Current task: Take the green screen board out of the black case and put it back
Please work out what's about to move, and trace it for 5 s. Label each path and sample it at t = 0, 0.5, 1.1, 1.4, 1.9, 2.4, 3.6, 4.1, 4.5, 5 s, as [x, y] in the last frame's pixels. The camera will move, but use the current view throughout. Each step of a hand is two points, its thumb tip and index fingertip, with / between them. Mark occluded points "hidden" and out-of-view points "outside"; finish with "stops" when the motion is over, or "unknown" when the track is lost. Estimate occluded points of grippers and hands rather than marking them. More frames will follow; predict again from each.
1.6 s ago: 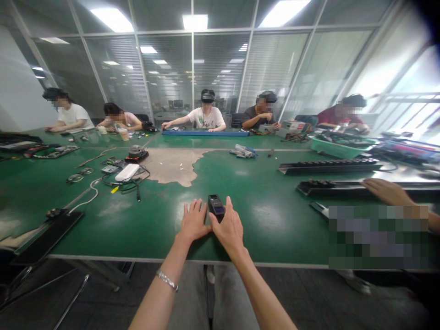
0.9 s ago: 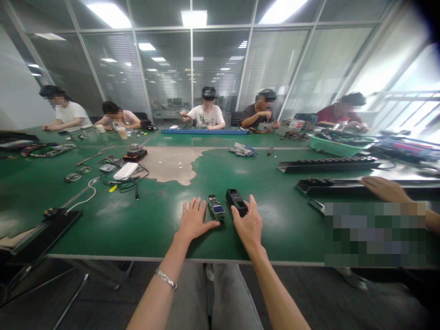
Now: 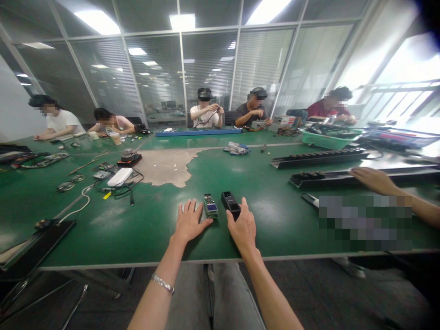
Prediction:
black plastic case: [230, 204] [217, 197] [209, 204] [209, 205] [211, 206] [213, 197] [228, 205] [219, 197] [208, 200] [207, 205]
right hand: [231, 211]/[244, 198] [217, 200]/[233, 188] [208, 210]/[221, 194] [208, 214]/[221, 198] [208, 213]/[223, 199] [213, 205]/[231, 190] [227, 211]/[241, 198] [220, 200]/[235, 188] [206, 201]/[220, 187] [207, 211]/[219, 195]

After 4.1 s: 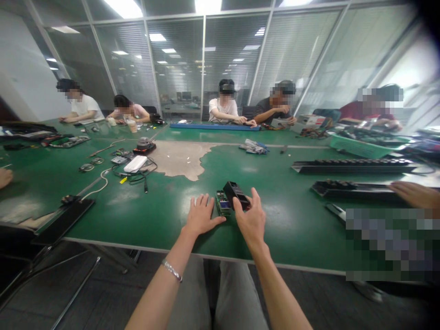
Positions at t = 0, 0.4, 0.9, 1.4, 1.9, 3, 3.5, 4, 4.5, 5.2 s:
black plastic case: [236, 195] [224, 197] [222, 202] [224, 203] [233, 191] [244, 204] [244, 204] [226, 195] [222, 199] [223, 203]
left hand: [226, 219]/[215, 199] [225, 221]/[211, 193] [220, 219]/[209, 191] [216, 218]/[212, 196] [226, 221]/[214, 198] [226, 219]/[215, 200] [225, 219]/[214, 200] [225, 220]/[214, 200] [221, 220]/[210, 195] [218, 220]/[210, 193]
right hand: [238, 199]/[255, 188] [222, 198]/[238, 186] [222, 208]/[236, 194] [219, 209]/[238, 195] [232, 196]/[252, 183] [241, 212]/[259, 199] [243, 208]/[261, 198] [225, 197]/[243, 185] [221, 204]/[237, 189] [218, 210]/[239, 195]

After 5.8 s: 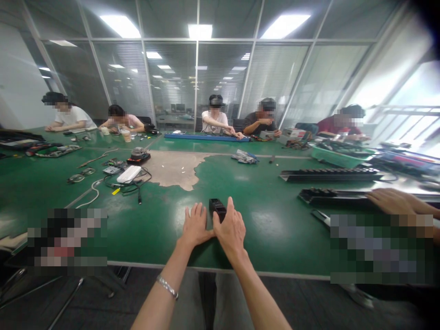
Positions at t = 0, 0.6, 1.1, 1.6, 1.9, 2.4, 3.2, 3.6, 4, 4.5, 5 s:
black plastic case: [217, 211] [242, 211] [240, 214] [238, 210] [223, 203] [217, 210] [214, 214] [221, 203] [237, 213] [234, 214] [233, 210]
right hand: [219, 213]/[231, 198] [242, 216]/[259, 204] [237, 220]/[255, 209] [239, 212]/[252, 203] [224, 207]/[238, 196] [216, 214]/[229, 199] [211, 219]/[229, 204] [220, 207]/[238, 195] [236, 217]/[251, 207] [230, 221]/[249, 209] [232, 214]/[248, 204]

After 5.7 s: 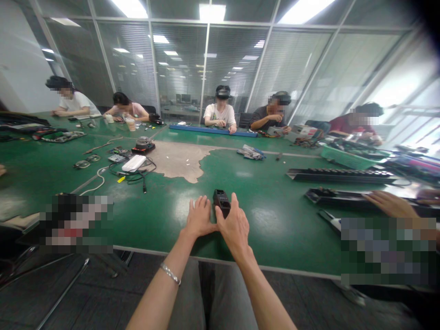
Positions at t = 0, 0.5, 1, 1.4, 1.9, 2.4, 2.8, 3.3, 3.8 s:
black plastic case: [222, 203] [220, 207] [220, 206] [235, 197] [243, 208] [243, 207] [232, 198] [220, 203] [219, 206]
right hand: [220, 207]/[235, 194] [218, 215]/[233, 201] [220, 213]/[233, 199] [235, 202]/[253, 191] [243, 213]/[258, 203] [242, 214]/[257, 204] [233, 202]/[248, 191] [220, 207]/[234, 193] [218, 214]/[231, 201]

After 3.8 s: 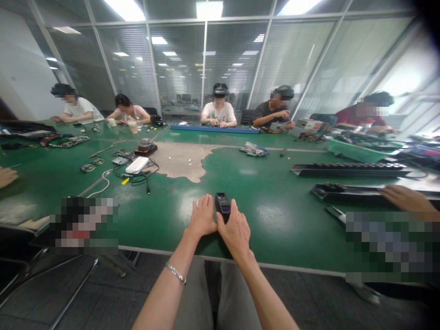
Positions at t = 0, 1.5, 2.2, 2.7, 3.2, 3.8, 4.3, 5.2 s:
black plastic case: [223, 205] [228, 200] [245, 206] [243, 206] [228, 199] [224, 204] [223, 205] [249, 202]
left hand: [217, 219]/[212, 197] [225, 223]/[214, 195] [226, 222]/[215, 195] [227, 224]/[215, 194] [225, 225]/[212, 192] [222, 221]/[210, 192] [219, 219]/[211, 192] [229, 222]/[214, 196]
right hand: [222, 213]/[235, 200] [228, 203]/[245, 191] [242, 212]/[259, 201] [243, 213]/[254, 201] [228, 205]/[241, 191] [223, 210]/[236, 194] [221, 211]/[234, 196] [248, 208]/[263, 196]

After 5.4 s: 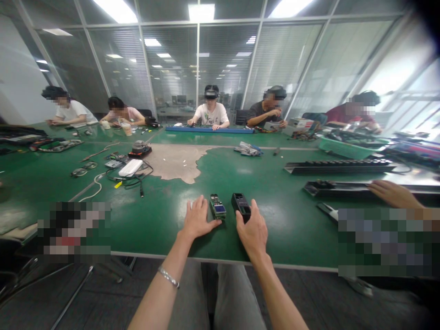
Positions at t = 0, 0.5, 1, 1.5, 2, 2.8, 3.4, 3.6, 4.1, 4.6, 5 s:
black plastic case: [241, 206] [241, 207] [237, 202] [218, 199] [216, 203] [217, 206] [217, 205] [219, 198] [243, 204] stops
left hand: [221, 222]/[209, 201] [221, 221]/[211, 203] [222, 225]/[211, 203] [217, 224]/[205, 195] [214, 221]/[203, 193] [212, 221]/[204, 194] [213, 222]/[210, 201] [219, 225]/[210, 201] stops
right hand: [241, 212]/[254, 200] [238, 213]/[256, 201] [237, 208]/[250, 197] [217, 205]/[231, 190] [215, 209]/[228, 195] [214, 211]/[227, 198] [214, 211]/[226, 200] [217, 203]/[230, 193] [241, 210]/[255, 200] stops

